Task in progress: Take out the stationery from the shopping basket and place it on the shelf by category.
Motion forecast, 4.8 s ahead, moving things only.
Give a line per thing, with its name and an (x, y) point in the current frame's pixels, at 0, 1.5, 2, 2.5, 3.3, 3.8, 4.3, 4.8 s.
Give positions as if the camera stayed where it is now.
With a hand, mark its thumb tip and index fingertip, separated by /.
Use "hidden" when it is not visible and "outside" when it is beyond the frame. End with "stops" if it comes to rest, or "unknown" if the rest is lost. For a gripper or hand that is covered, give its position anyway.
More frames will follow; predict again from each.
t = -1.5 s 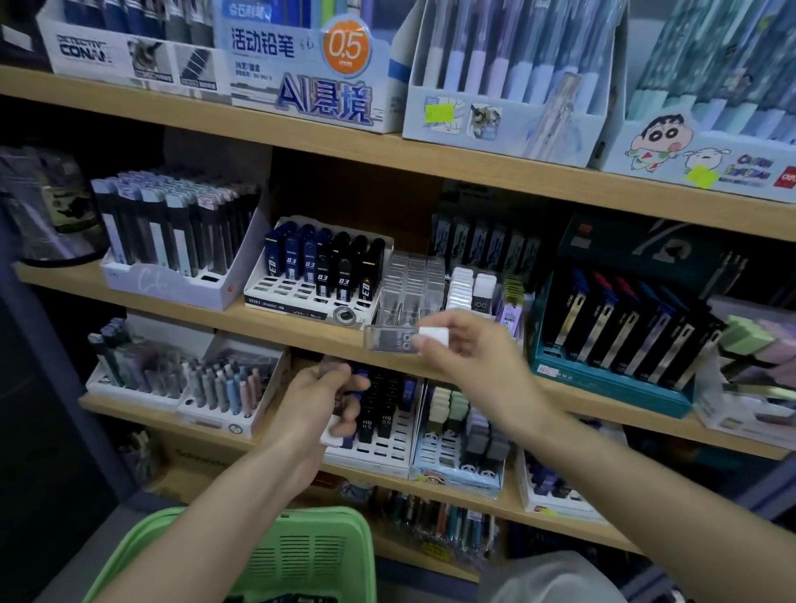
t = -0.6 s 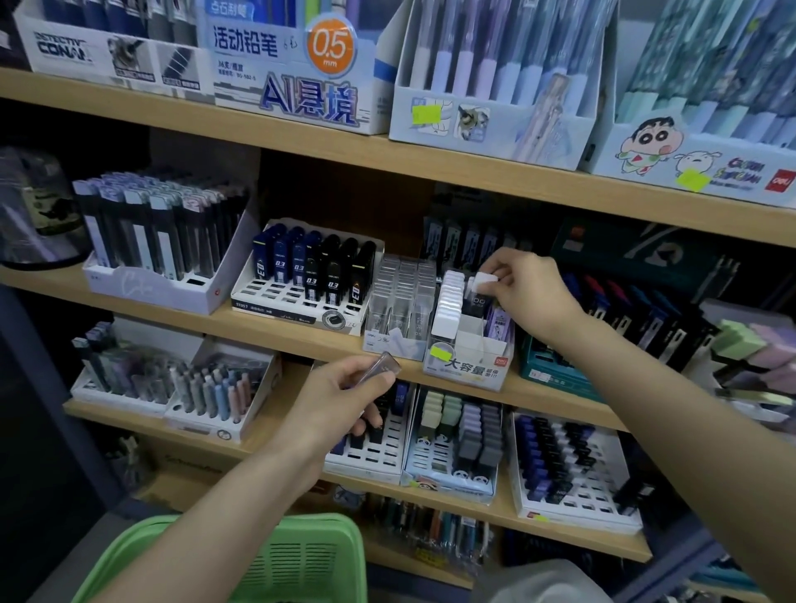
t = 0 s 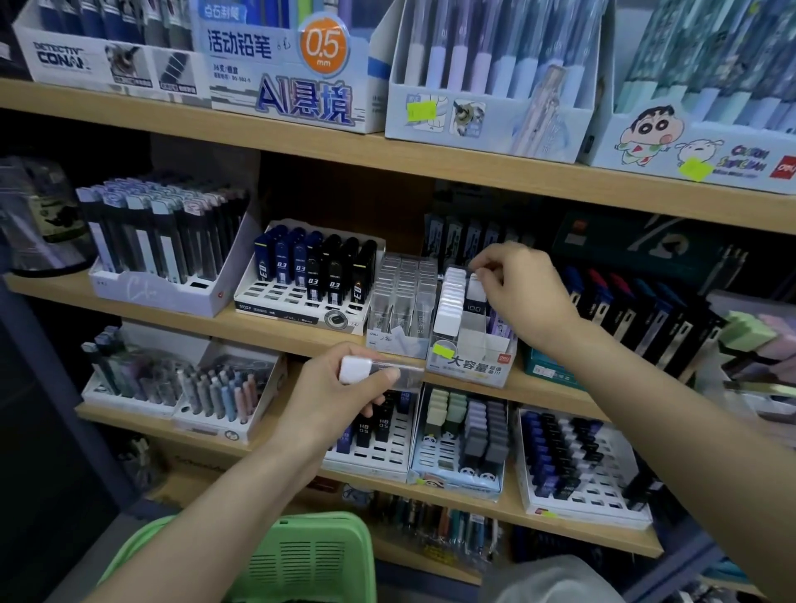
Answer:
clear lead case with white cap: (377, 372) (449, 324) stops
left hand: (395, 371)/(389, 367) (456, 345)/(469, 305) (456, 344)/(472, 302) (353, 439)/(354, 419) outside unknown
right hand: (483, 264)/(471, 264) (486, 276)/(480, 277) (481, 266)/(475, 276) (411, 368)/(413, 358) outside outside outside outside

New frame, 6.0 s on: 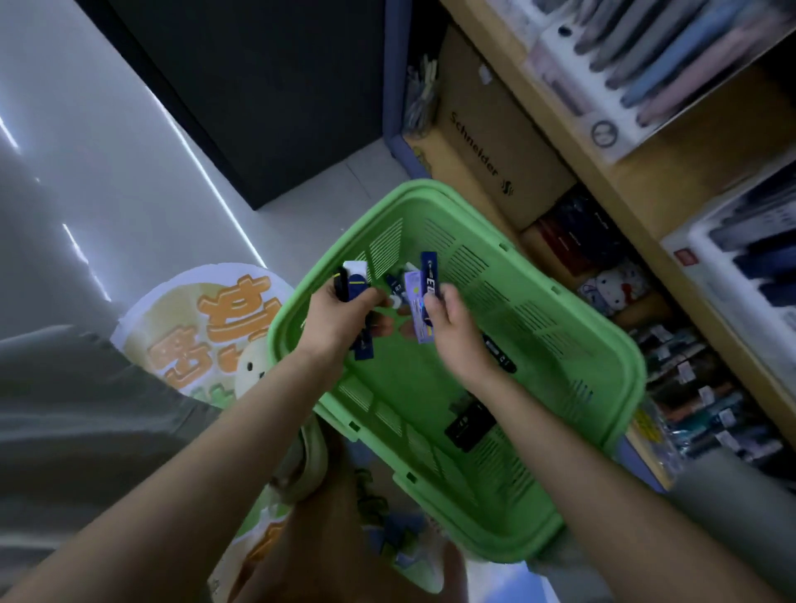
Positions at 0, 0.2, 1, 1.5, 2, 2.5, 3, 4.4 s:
navy lead case with yellow stripe: (430, 280) (457, 253) outside hidden hidden hidden hidden hidden
purple lead case: (417, 305) (439, 282) (706, 197) outside outside outside outside hidden
navy lead case with yellow stripe: (359, 317) (391, 321) outside hidden hidden hidden hidden hidden
dark lead case with white cap: (357, 279) (381, 273) outside hidden hidden hidden hidden hidden
black lead case: (342, 292) (366, 283) (712, 112) hidden hidden hidden hidden hidden
left hand: (381, 291)/(376, 291) (413, 275)/(408, 278) outside/(790, 117) unknown
right hand: (426, 293)/(416, 295) (448, 265)/(444, 273) outside unknown

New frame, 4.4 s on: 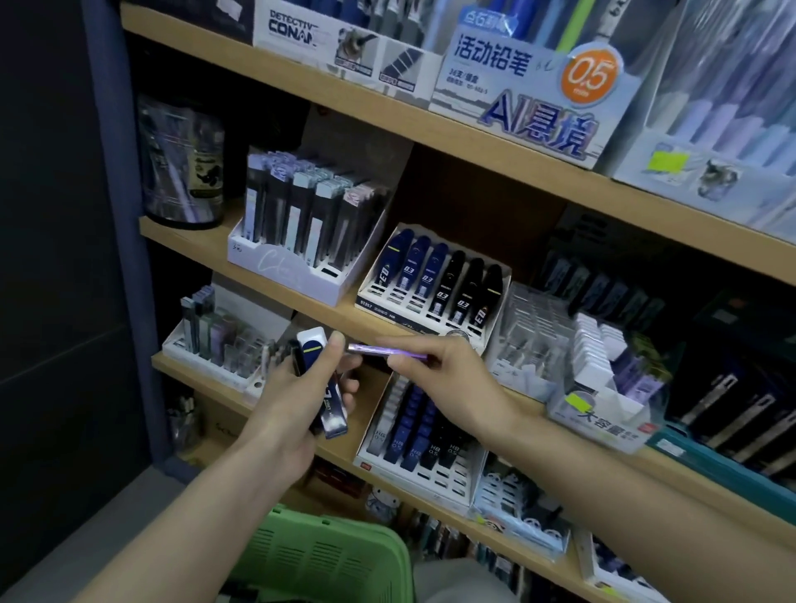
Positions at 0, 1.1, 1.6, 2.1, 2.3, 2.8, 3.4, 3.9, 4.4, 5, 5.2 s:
purple lead case: (388, 353) (707, 377) (649, 390) (644, 385) stops
navy lead case with yellow stripe: (326, 389) (555, 429) (546, 439) (536, 439) (543, 437) (519, 443) (436, 433) (421, 269) (409, 272) stops
dark lead case with white cap: (313, 343) (580, 372) (568, 379) (557, 380) (564, 381) hidden hidden (326, 378) (312, 356) (331, 344) (333, 351)
black lead case: (298, 361) (556, 387) (547, 393) (537, 392) (543, 397) (504, 396) (391, 379) (302, 366) (291, 350) (311, 341) (312, 345)
left hand: (344, 331)/(356, 348) (621, 397)/(593, 395) (608, 402)/(585, 395) (598, 403)/(573, 398) (602, 395)/(586, 410) (531, 372)/(554, 407) (443, 374)/(465, 395) (333, 345)/(347, 358) (318, 322)/(329, 333) (337, 310)/(347, 317) (340, 316)/(351, 322)
right hand: (387, 353)/(368, 335) (728, 358)/(719, 358) (657, 366)/(656, 351) (652, 368)/(642, 352) (654, 366)/(643, 348) (535, 477)/(525, 380) (430, 464)/(416, 368) (417, 262)/(439, 246) (402, 263)/(398, 249) (409, 256)/(408, 246) (410, 245)/(406, 239)

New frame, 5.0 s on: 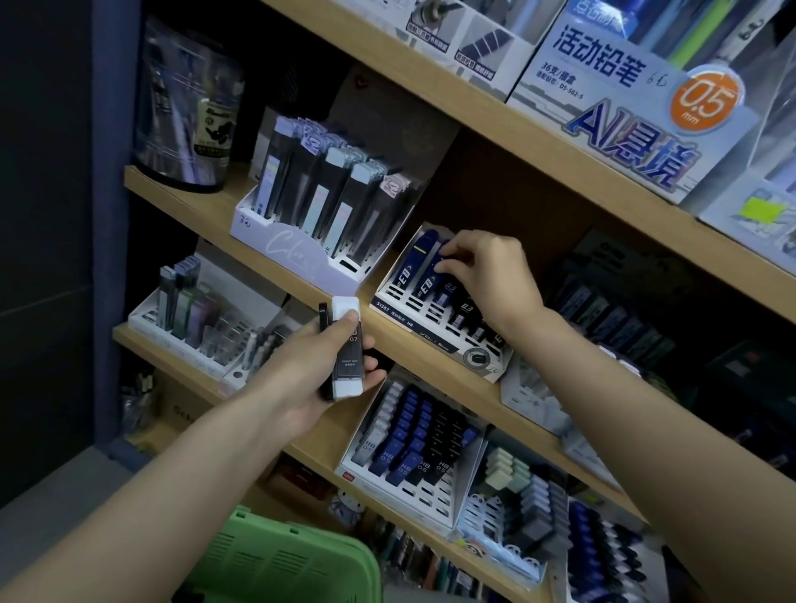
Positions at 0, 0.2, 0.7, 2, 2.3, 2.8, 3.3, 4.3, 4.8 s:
dark lead case with white cap: (347, 348) (348, 356) (341, 350) (698, 364) (652, 379) (639, 383) (616, 399) (679, 431) hidden
clear lead case with white cap: hidden hidden hidden (465, 424) (510, 440) (539, 459) (562, 463) (700, 393) (656, 398)
black lead case: (325, 342) (325, 347) (316, 347) (452, 410) (497, 425) (522, 454) (528, 463) (554, 460) (547, 458)
left hand: (358, 311)/(368, 321) (361, 319)/(371, 326) (355, 314)/(361, 329) (482, 380)/(498, 391) (532, 401)/(544, 411) (557, 420)/(567, 425) (565, 435)/(566, 432) (587, 424)/(589, 434) (555, 415)/(565, 432)
right hand: (438, 261)/(437, 249) (441, 248)/(437, 241) (431, 254)/(431, 229) (731, 341)/(731, 344) (671, 367)/(673, 358) (655, 372)/(664, 361) (628, 384)/(626, 377) (733, 377)/(722, 373) (666, 370)/(671, 364)

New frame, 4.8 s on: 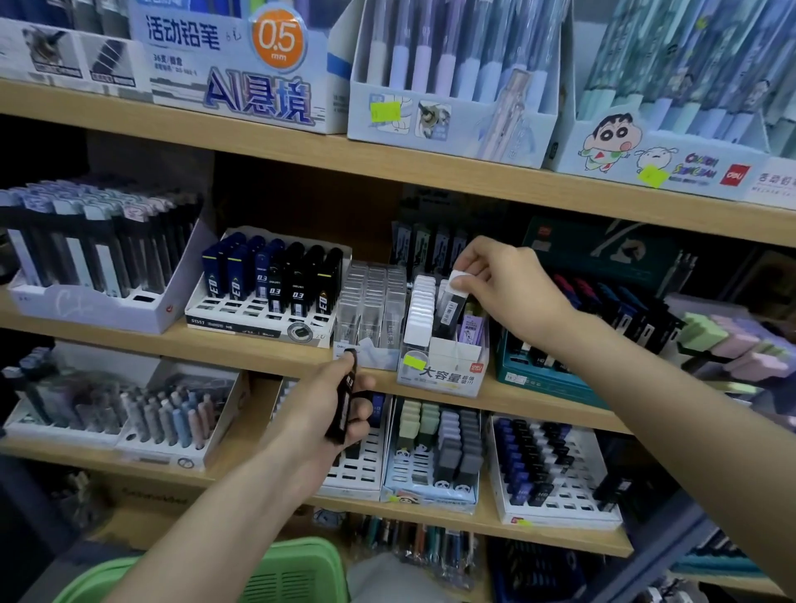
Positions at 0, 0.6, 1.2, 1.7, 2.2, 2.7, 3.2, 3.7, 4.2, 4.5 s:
black lead case: (342, 398) (353, 390) (305, 390) (314, 274) (318, 295) (318, 294) (318, 297) (301, 281) hidden hidden
left hand: (353, 356)/(368, 368) (349, 358)/(387, 357) (316, 360)/(320, 387) (267, 315)/(283, 304) (280, 342)/(290, 312) (283, 347)/(291, 311) (282, 346)/(291, 310) (174, 455)/(179, 441) outside outside
right hand: (451, 277)/(455, 269) (436, 299)/(439, 286) (315, 364)/(317, 347) (326, 244)/(325, 230) (319, 270)/(315, 257) (319, 281)/(318, 269) (316, 285)/(314, 266) (256, 354)/(260, 337) outside outside

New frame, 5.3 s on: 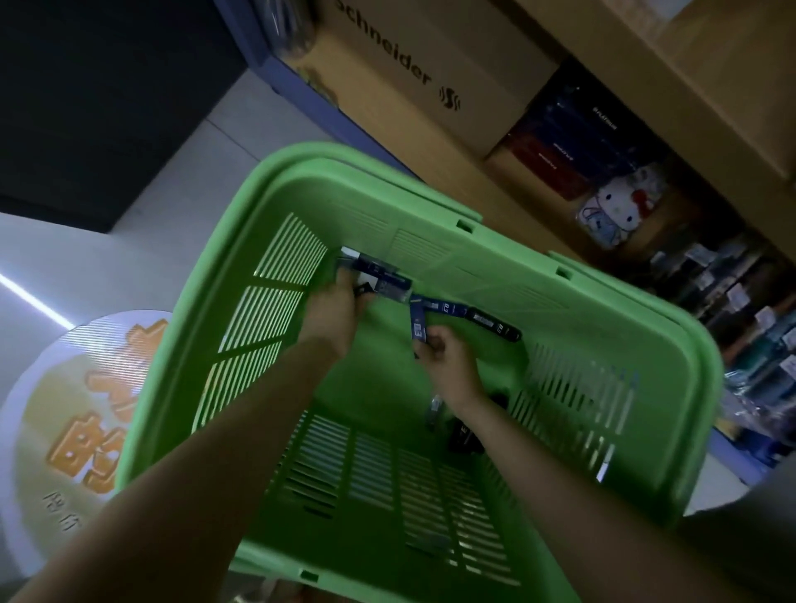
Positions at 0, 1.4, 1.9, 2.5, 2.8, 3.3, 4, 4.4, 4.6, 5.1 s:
navy lead case: (418, 323) (383, 340) (352, 360) (365, 370) (368, 337) (571, 480) hidden hidden hidden hidden
bunch of navy lead cases: (358, 283) (282, 377) (313, 394) (299, 385) (303, 391) (475, 432) hidden hidden hidden hidden
dark lead case with white cap: (376, 269) (380, 322) (358, 342) (321, 367) (334, 396) (484, 447) hidden hidden hidden hidden
left hand: (369, 290)/(355, 283) (303, 343)/(302, 374) (333, 363)/(347, 358) (316, 355)/(332, 355) (335, 364)/(339, 358) (585, 407)/(561, 406) unknown
right hand: (413, 346)/(413, 339) (391, 340)/(403, 321) (339, 364)/(341, 357) (344, 387)/(343, 338) (376, 344)/(350, 341) (545, 498)/(571, 368) unknown

